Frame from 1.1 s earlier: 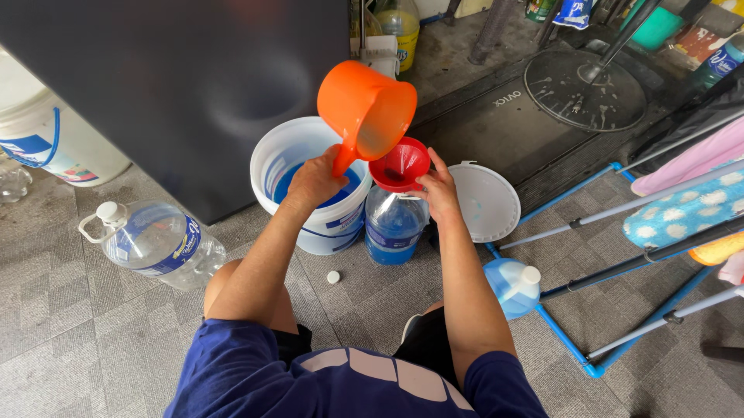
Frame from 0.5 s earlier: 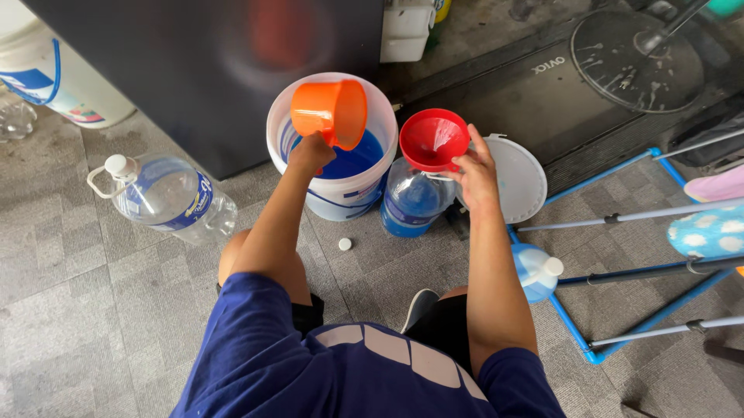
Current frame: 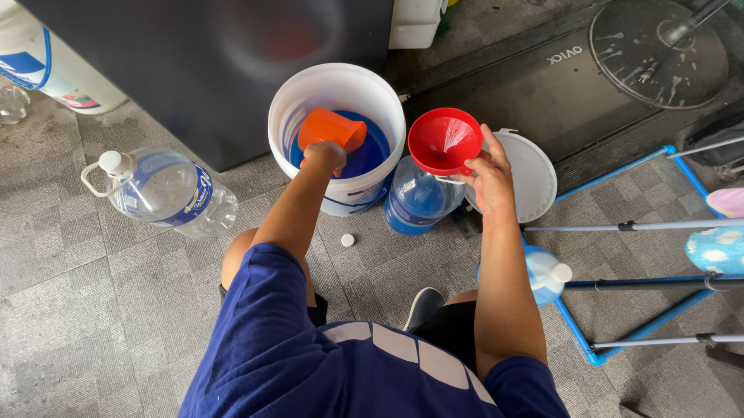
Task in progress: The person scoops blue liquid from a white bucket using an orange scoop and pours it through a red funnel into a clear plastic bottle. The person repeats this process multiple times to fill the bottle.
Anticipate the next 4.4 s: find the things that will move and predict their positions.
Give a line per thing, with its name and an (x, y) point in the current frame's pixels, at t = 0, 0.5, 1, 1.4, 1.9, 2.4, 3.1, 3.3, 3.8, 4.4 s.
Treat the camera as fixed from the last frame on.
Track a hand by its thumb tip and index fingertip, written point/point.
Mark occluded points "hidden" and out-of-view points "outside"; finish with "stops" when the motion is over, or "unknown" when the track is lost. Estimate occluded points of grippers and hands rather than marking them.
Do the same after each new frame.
orange plastic scoop: (331, 134) (335, 143) (347, 110) (365, 91) (389, 77) (386, 78) (387, 101) (392, 87) (410, 79) (408, 77)
left hand: (335, 171)/(330, 164) (334, 154)/(342, 132) (336, 142)/(330, 148) (348, 146)/(347, 134) (371, 147)/(368, 125) (369, 141)/(367, 125) (366, 139)/(373, 132) (369, 139)/(372, 124) (380, 151)/(377, 116) (381, 155)/(372, 114)

